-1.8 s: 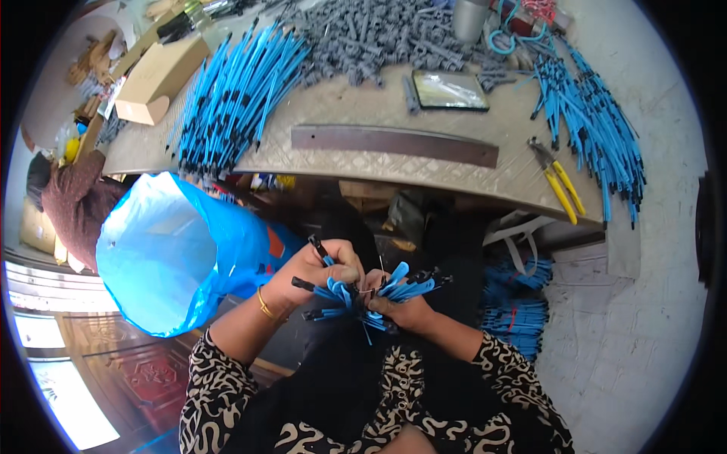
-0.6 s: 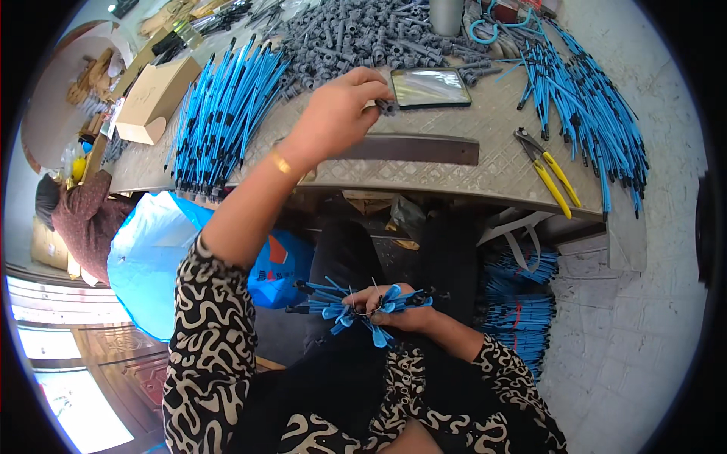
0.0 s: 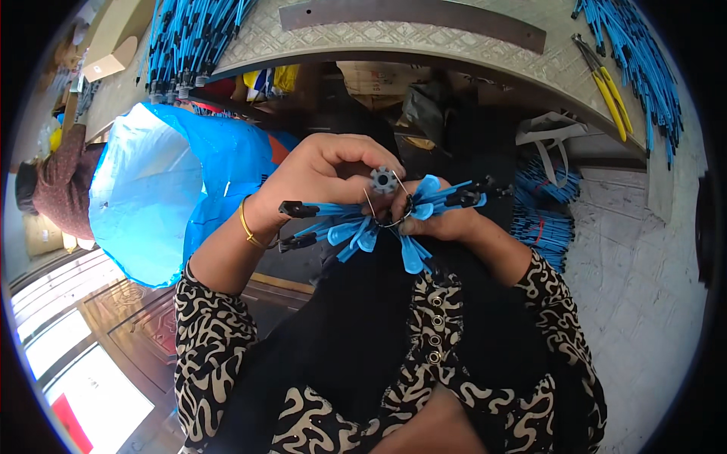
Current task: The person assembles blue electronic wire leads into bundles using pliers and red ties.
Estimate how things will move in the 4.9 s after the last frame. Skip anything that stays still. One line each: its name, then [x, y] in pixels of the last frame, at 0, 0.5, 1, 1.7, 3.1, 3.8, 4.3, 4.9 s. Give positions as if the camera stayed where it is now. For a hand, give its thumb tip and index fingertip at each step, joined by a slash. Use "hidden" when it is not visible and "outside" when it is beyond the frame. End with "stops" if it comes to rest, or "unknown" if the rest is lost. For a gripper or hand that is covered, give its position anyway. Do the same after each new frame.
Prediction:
small set of blue ribs with black tips: [384, 221] [386, 219] [391, 217] [400, 227] [410, 144] [350, 134] [347, 138] [355, 150]
gray plastic notched hub: [384, 182] [392, 200] [397, 200] [402, 209] [421, 139] [346, 145] [338, 142] [344, 159]
left hand: [374, 188]/[395, 177] [381, 204]/[396, 190] [381, 205]/[398, 194] [395, 233]/[404, 195] [308, 106]/[291, 75] [356, 155]/[351, 130] [367, 154]/[359, 142] [363, 173]/[358, 156]
right hand: [394, 236]/[396, 222] [393, 228]/[380, 201] [398, 226]/[382, 202] [400, 229]/[390, 207] [418, 169]/[407, 141] [348, 198]/[361, 142] [398, 176]/[375, 134] [373, 166]/[371, 156]

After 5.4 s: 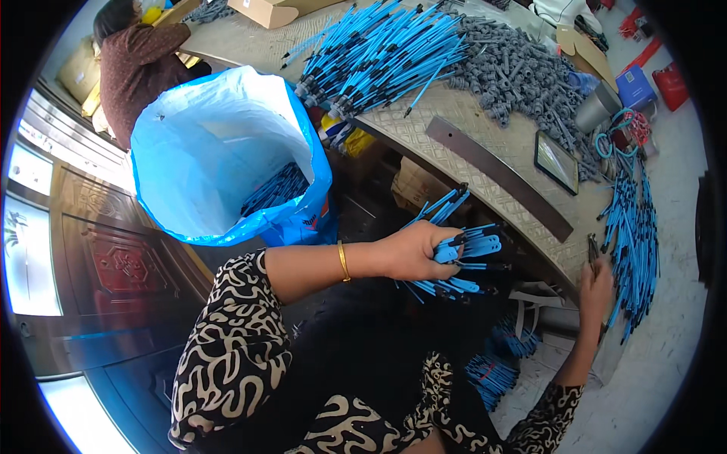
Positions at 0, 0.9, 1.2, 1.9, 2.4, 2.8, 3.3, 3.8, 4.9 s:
small set of blue ribs with black tips: [454, 247] [455, 229] [460, 235] [467, 237] [477, 241] [475, 242] [473, 241] [474, 247] [481, 247]
gray plastic notched hub: [455, 244] [449, 235] [452, 241] [461, 243] [473, 246] stops
yellow-handled pliers: [594, 255] [482, 259] [481, 261] [473, 294] [474, 304] [469, 304] [459, 297] [458, 302] [478, 282]
left hand: [456, 271]/[451, 258] [460, 266]/[470, 240] [462, 274]/[472, 246] [466, 280]/[474, 253] [479, 278]/[483, 259] [474, 281]/[480, 261] [475, 280]/[479, 258] [469, 282]/[487, 266] [473, 279]/[484, 265]
right hand: [590, 263]/[594, 261] [512, 275]/[513, 252] [519, 274]/[520, 251] [497, 307]/[483, 297] [511, 322]/[483, 303] [502, 323]/[479, 300] [494, 323]/[476, 300] [501, 306]/[489, 319] [506, 297]/[504, 301]

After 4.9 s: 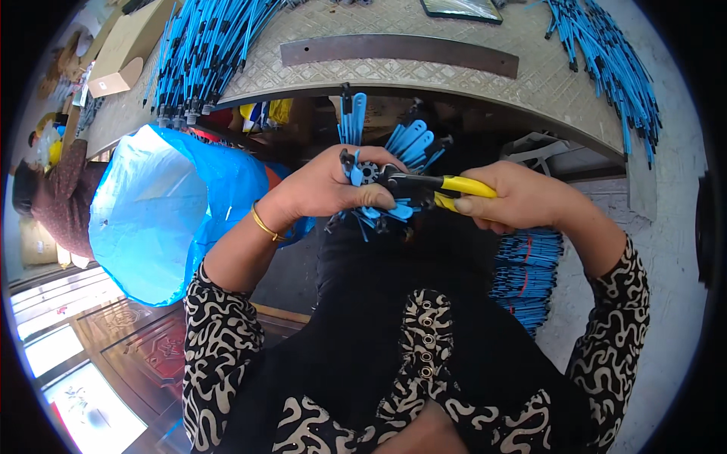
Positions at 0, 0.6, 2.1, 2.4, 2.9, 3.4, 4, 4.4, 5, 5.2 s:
small set of blue ribs with black tips: [378, 165] [295, 242] hidden hidden hidden hidden hidden hidden hidden hidden
yellow-handled pliers: [441, 190] [582, 107] hidden [570, 96] stops
large bundle of blue ribs: [208, 54] [208, 54] [211, 36] [230, 14] stops
red plastic tie: hidden hidden hidden hidden hidden hidden [597, 431] [625, 224] hidden hidden
left hand: [387, 214]/[401, 184] [320, 277]/[332, 240] [106, 147]/[99, 141] [93, 134]/[86, 129] [111, 115]/[96, 115] [516, 136]/[519, 136] [585, 230]/[586, 218] [608, 231]/[616, 212] unknown
right hand: [452, 212]/[462, 213] [567, 161]/[577, 151] [108, 82]/[129, 72] [154, 27]/[193, 4] outside [608, 395]/[605, 395] [593, 415]/[593, 410] [515, 273]/[513, 271] outside [155, 130]/outside

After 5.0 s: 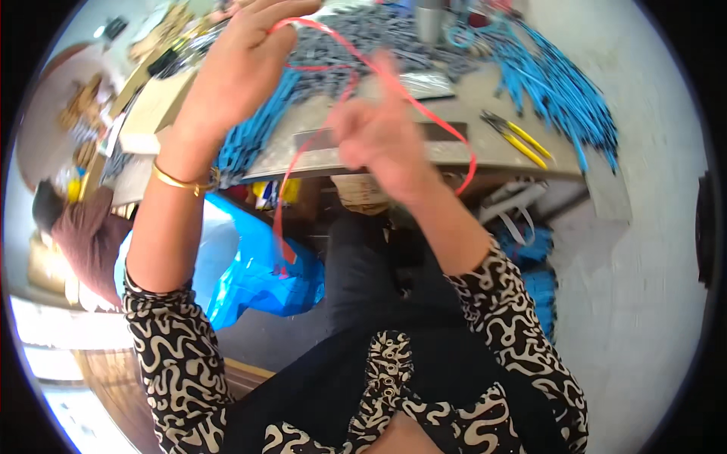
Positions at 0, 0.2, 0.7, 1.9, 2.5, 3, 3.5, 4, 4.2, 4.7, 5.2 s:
large bundle of blue ribs: [252, 131] [252, 131] [252, 131] [252, 131] [252, 131] [241, 121] [197, 90] [211, 86] [215, 86] [218, 89] [244, 213]
red plastic tie: [369, 62] [224, 69] [148, 101] [167, 86] [212, 106] [221, 113] [191, 86] [218, 113] [220, 113] [213, 115] [264, 146]
left hand: [301, 24]/[323, 5] [152, 66]/[171, 49] [124, 92]/[142, 67] [126, 89]/[150, 68] [159, 111]/[161, 112] [195, 108]/[202, 114] [153, 72]/[167, 65] [166, 87]/[182, 68] [169, 84]/[186, 73] [164, 86]/[182, 71] [167, 268]/[170, 241]
right hand: [350, 141]/[361, 70] [259, 175]/[271, 105] [164, 170]/[185, 82] [205, 79]/[176, 68] [252, 94]/[259, 108] [235, 109]/[232, 120] [218, 27]/[216, 43] [235, 51]/[228, 64] [229, 50]/[224, 63] [224, 47]/[215, 61] [237, 144]/[234, 155]

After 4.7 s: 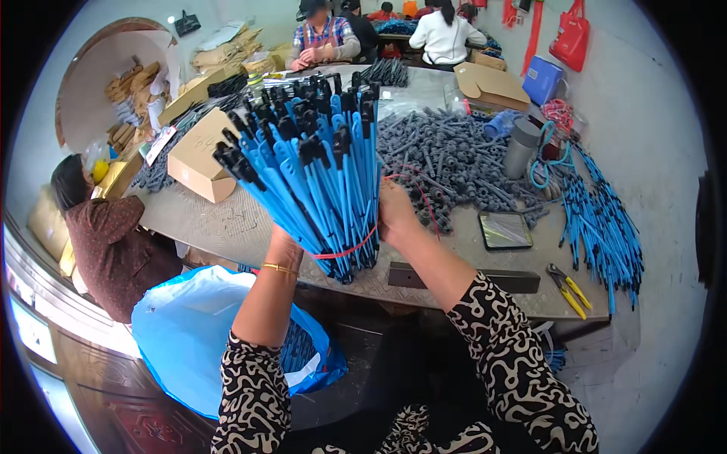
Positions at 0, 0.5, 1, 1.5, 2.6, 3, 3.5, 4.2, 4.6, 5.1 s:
large bundle of blue ribs: [320, 187] [388, 415] outside [509, 415] [489, 378] [502, 381] [489, 380] [493, 386] [491, 393] [487, 394]
red plastic tie: [346, 251] [420, 323] [492, 389] [464, 415] [469, 382] [482, 379] [482, 369] [485, 377] [478, 391] [477, 385]
left hand: [283, 181]/[307, 169] [294, 419]/[313, 403] [485, 423]/[494, 412] [513, 377]/[506, 379] [473, 346]/[467, 344] [482, 369]/[475, 362] [476, 387]/[480, 376] [469, 389]/[474, 383] [469, 392]/[469, 395] [471, 390]/[472, 392]
right hand: [376, 171]/[358, 181] [440, 354]/[424, 354] [490, 402]/[484, 402] [561, 351]/[550, 350] [509, 343]/[503, 353] [469, 409]/[467, 409] [474, 404]/[471, 408] [502, 396]/[493, 404] [487, 387]/[488, 380] [502, 378]/[493, 381]

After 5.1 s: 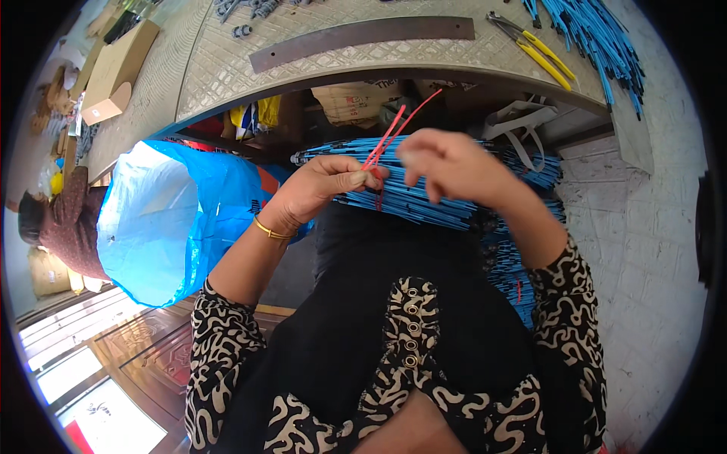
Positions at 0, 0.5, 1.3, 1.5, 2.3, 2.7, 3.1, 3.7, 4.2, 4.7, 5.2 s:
large bundle of blue ribs: [398, 179] [396, 175] [395, 174] [404, 172] [405, 183] [381, 207] [364, 197] [435, 176] [423, 176] [414, 178] [428, 170]
red plastic tie: [376, 165] [375, 160] [379, 167] [389, 165] [389, 177] [371, 205] [408, 185] [408, 193] [407, 199] [391, 182] [376, 155]
left hand: [363, 174]/[375, 179] [351, 160]/[367, 165] [342, 176]/[344, 189] [369, 190]/[376, 200] [360, 207]/[360, 225] [327, 222]/[326, 233] [346, 151]/[355, 156] [397, 169]/[390, 169] [369, 149]/[367, 149] [379, 178]/[383, 172] [398, 196]/[400, 178]
right hand: [409, 141]/[400, 151] [420, 113]/[401, 124] [391, 137]/[388, 134] [399, 133]/[397, 131] [395, 144]/[405, 146] [371, 176]/[382, 188] [367, 151]/[384, 153] [390, 201]/[389, 193] [380, 165]/[384, 158] [383, 171]/[390, 174] [388, 168]/[390, 168]

